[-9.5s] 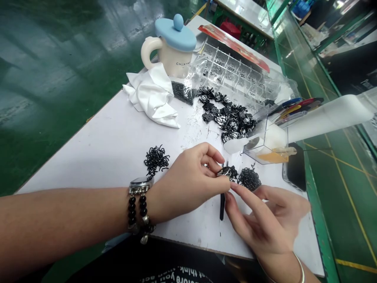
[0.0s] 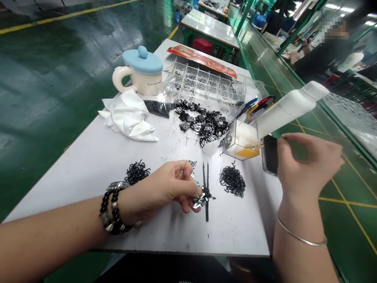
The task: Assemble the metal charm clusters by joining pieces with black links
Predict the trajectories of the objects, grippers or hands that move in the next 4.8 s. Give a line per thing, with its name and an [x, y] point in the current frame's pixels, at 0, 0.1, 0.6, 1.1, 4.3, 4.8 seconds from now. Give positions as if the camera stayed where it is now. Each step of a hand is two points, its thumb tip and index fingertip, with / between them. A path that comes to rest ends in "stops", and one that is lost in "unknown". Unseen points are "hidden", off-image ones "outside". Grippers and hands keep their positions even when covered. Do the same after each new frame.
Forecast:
black and silver metal charm cluster: [203, 197] [203, 198] [206, 204] [206, 203] hidden [200, 186]
left hand: [206, 194]/[188, 178] [207, 194]/[187, 178] [207, 199]/[191, 181] [205, 194]/[199, 187] unknown

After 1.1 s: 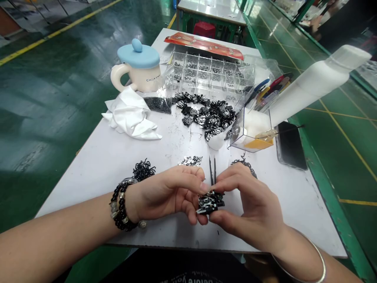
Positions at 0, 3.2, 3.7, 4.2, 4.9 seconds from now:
black and silver metal charm cluster: [210, 202] hidden [203, 184] [204, 187] [204, 189]

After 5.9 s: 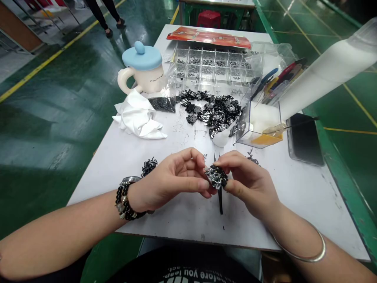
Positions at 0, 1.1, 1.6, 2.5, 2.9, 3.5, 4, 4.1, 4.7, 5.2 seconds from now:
black and silver metal charm cluster: [216, 176] [214, 181] [182, 146] [156, 113] [164, 126] [208, 184] [208, 191] [209, 193] [209, 204] [208, 214]
small black link: hidden hidden hidden hidden [163, 172] [218, 182] [213, 195] [213, 198] [213, 210] hidden
left hand: [210, 187]/[204, 169] [210, 186]/[211, 169] [183, 155]/[178, 137] [155, 120]/[151, 102] [160, 127]/[166, 114] [206, 192]/[215, 172] [204, 202]/[215, 181] [203, 205]/[216, 184] [199, 219]/[220, 195] [198, 229]/[218, 201]
right hand: [225, 184]/[216, 168] [221, 188]/[213, 168] [222, 173]/[216, 164] [161, 162]/[162, 164] [178, 169]/[172, 178] [228, 180]/[226, 188] [225, 196]/[219, 197] [226, 199]/[217, 202] [227, 205]/[222, 214] [224, 208]/[221, 219]

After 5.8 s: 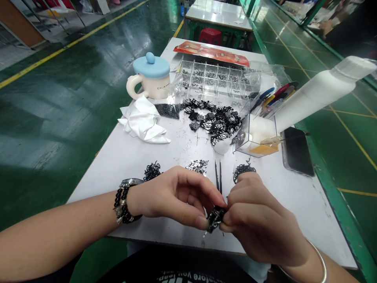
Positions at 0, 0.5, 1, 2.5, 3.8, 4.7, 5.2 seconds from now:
black and silver metal charm cluster: [215, 219] [216, 214] [217, 212] [219, 221] [218, 219] [218, 224] [211, 196]
left hand: [205, 231]/[225, 207] [208, 228]/[226, 205] [212, 224]/[225, 200] [211, 237]/[229, 211] [210, 234]/[228, 208] [208, 240]/[216, 197] [205, 199]/[214, 177]
right hand: [228, 218]/[224, 223] [235, 207]/[231, 224] unknown

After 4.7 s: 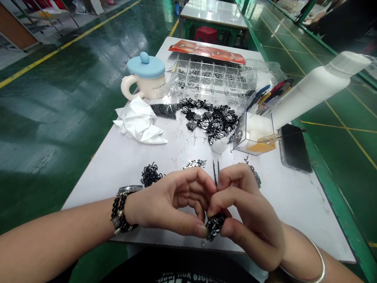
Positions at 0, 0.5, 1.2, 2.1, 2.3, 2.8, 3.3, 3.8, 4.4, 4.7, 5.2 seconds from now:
black and silver metal charm cluster: [215, 226] [208, 197] [207, 180] [206, 172] [208, 175] [209, 177] [209, 176] [209, 178] [209, 180] [210, 178] [220, 188]
small black link: hidden hidden [240, 188] [218, 181] [219, 182] [214, 182] [214, 181] hidden hidden hidden hidden
left hand: [205, 242]/[213, 198] [201, 201]/[210, 177] [204, 182]/[210, 168] [205, 174]/[206, 164] [207, 177]/[207, 165] [209, 178]/[209, 169] [209, 178]/[207, 168] [206, 179]/[208, 168] [208, 179]/[211, 169] [206, 180]/[210, 169] [208, 194]/[211, 175]
right hand: [223, 227]/[214, 220] [255, 193]/[249, 177] [244, 188]/[243, 190] [230, 184]/[230, 185] [226, 184]/[227, 184] [217, 183]/[219, 187] [216, 182]/[218, 186] [229, 182]/[226, 177] [226, 186]/[220, 184] [232, 184]/[232, 167] [222, 199]/[221, 181]

